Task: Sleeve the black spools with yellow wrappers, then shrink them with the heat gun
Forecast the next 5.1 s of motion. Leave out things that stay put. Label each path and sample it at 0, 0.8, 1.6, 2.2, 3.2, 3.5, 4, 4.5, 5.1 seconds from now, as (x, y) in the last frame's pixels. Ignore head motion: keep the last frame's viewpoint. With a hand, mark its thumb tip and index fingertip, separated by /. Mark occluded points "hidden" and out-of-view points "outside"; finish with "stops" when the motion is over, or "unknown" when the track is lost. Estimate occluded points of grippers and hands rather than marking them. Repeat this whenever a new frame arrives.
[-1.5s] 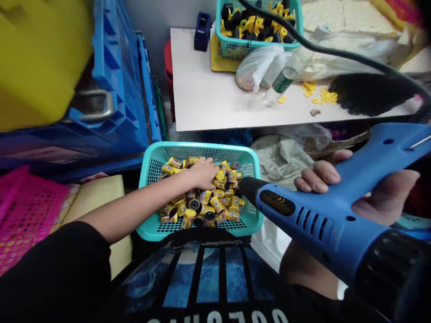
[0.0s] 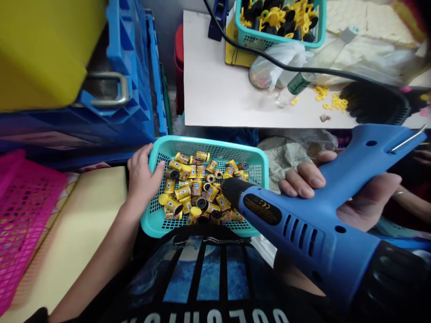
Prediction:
blue heat gun: (317, 226) (310, 223) (278, 209) (250, 201) (241, 197) (231, 196) (249, 194) (274, 192) (278, 235)
pile of yellow-wrapped black spools: (201, 188) (199, 188) (192, 189) (186, 191) (187, 191) (186, 193) (182, 197) (174, 203) (180, 193)
left hand: (163, 162)/(155, 144) (163, 162)/(156, 145) (153, 160)/(156, 146) (144, 162)/(147, 145) (145, 163)/(151, 150) (144, 164)/(152, 151) (146, 164)/(148, 151) (143, 167)/(143, 150) (143, 166)/(142, 151)
right hand: (424, 176)/(330, 159) (380, 169)/(314, 157) (372, 152)/(294, 141) (325, 141)/(269, 134) (312, 149)/(274, 132) (287, 146)/(266, 130) unknown

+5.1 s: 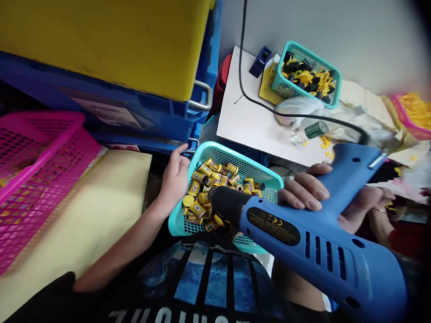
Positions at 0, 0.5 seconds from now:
right hand: (396, 193)/(327, 173) (385, 197)/(325, 179)

